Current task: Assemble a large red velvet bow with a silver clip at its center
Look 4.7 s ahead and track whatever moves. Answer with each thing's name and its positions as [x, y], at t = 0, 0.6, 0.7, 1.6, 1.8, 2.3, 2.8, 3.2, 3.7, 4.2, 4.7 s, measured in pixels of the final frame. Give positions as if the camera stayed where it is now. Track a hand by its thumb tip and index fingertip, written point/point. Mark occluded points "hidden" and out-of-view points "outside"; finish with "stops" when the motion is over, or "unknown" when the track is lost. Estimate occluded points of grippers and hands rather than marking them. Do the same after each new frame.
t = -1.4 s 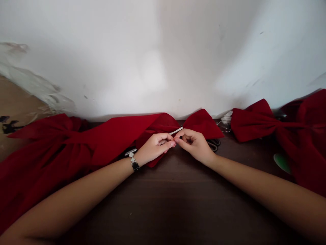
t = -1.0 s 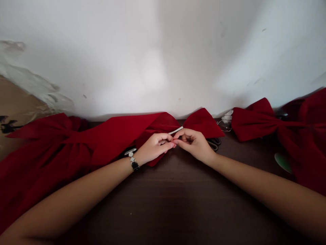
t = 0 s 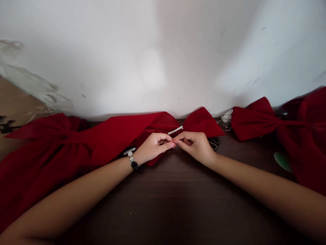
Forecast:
left hand: [176, 145]/[175, 147] [171, 142]/[171, 143] [170, 142]/[170, 143] [171, 144]/[169, 144] [171, 143]/[168, 143] [171, 143]/[169, 144] stops

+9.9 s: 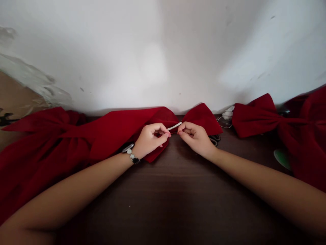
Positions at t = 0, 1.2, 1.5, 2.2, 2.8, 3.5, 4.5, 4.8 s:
left hand: [170, 135]/[169, 136] [166, 135]/[165, 136] [165, 134]/[164, 136] [174, 137]/[175, 137] [174, 143]/[172, 146] [169, 136]/[169, 137] [169, 131]/[172, 132] [172, 135]/[176, 136]
right hand: [180, 134]/[181, 135] [183, 134]/[183, 135] [183, 134]/[183, 135] [179, 133]/[180, 134] [185, 126]/[186, 129] [185, 126]/[185, 129] [181, 135]/[179, 134] [178, 132]/[174, 128]

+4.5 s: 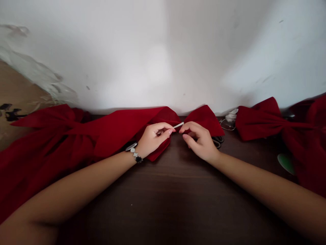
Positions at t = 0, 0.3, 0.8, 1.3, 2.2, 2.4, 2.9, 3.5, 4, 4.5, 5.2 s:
left hand: [172, 131]/[175, 132] [175, 135]/[179, 137] [175, 136]/[179, 137] [175, 140]/[177, 137] [177, 145]/[177, 145] [175, 147]/[177, 149] [177, 137]/[171, 135] [177, 136]/[171, 133] [175, 135]/[166, 131] [175, 136]/[164, 133] [174, 134]/[176, 133]
right hand: [184, 135]/[182, 135] [182, 132]/[177, 128] [176, 140]/[175, 139] [180, 132]/[180, 136] [177, 138]/[178, 141] [178, 140]/[179, 142] [180, 140]/[182, 141] [180, 139]/[181, 141] [183, 139]/[175, 137] [178, 137]/[177, 137] [179, 136]/[180, 137]

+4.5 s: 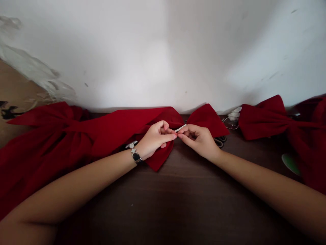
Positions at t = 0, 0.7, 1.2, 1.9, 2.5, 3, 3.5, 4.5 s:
left hand: [177, 135]/[165, 131] [176, 133]/[177, 132] [180, 137]/[179, 136] [179, 135]/[178, 137] [175, 133]/[173, 135] [178, 135]/[175, 138] stops
right hand: [179, 136]/[179, 136] [181, 135]/[182, 136] [182, 135]/[183, 137] [180, 135]/[181, 137] [184, 137]/[181, 125] [179, 136]/[180, 134] [178, 137]/[181, 136] [178, 136]/[181, 138]

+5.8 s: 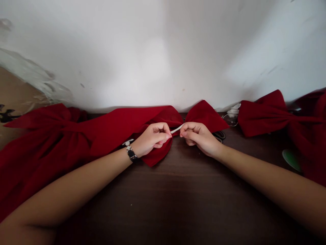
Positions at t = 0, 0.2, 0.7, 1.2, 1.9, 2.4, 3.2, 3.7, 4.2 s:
large red velvet bow: [176, 124] [176, 124] [176, 124] [176, 126] [174, 129] [168, 123] [166, 128] [148, 104] [180, 124]
silver clip: [176, 130] [176, 130] [176, 130] [177, 125] [175, 126] [169, 122] [167, 134] [159, 122] hidden
sewing needle with thread: hidden hidden hidden hidden [184, 130] [169, 154] [190, 135] [176, 144] [171, 155]
left hand: [171, 137]/[168, 138] [168, 139]/[167, 140] [170, 130]/[171, 134] [168, 130]/[170, 131] [171, 136]/[174, 127] [158, 127]/[167, 121] [158, 129]/[169, 130] [155, 120]/[163, 118] unknown
right hand: [181, 134]/[182, 137] [182, 133]/[184, 136] [175, 164]/[166, 159] [185, 126]/[186, 127] [189, 130]/[188, 132] [178, 148]/[178, 152] [190, 128]/[188, 131] [184, 141]/[181, 146] [183, 150]/[172, 155]

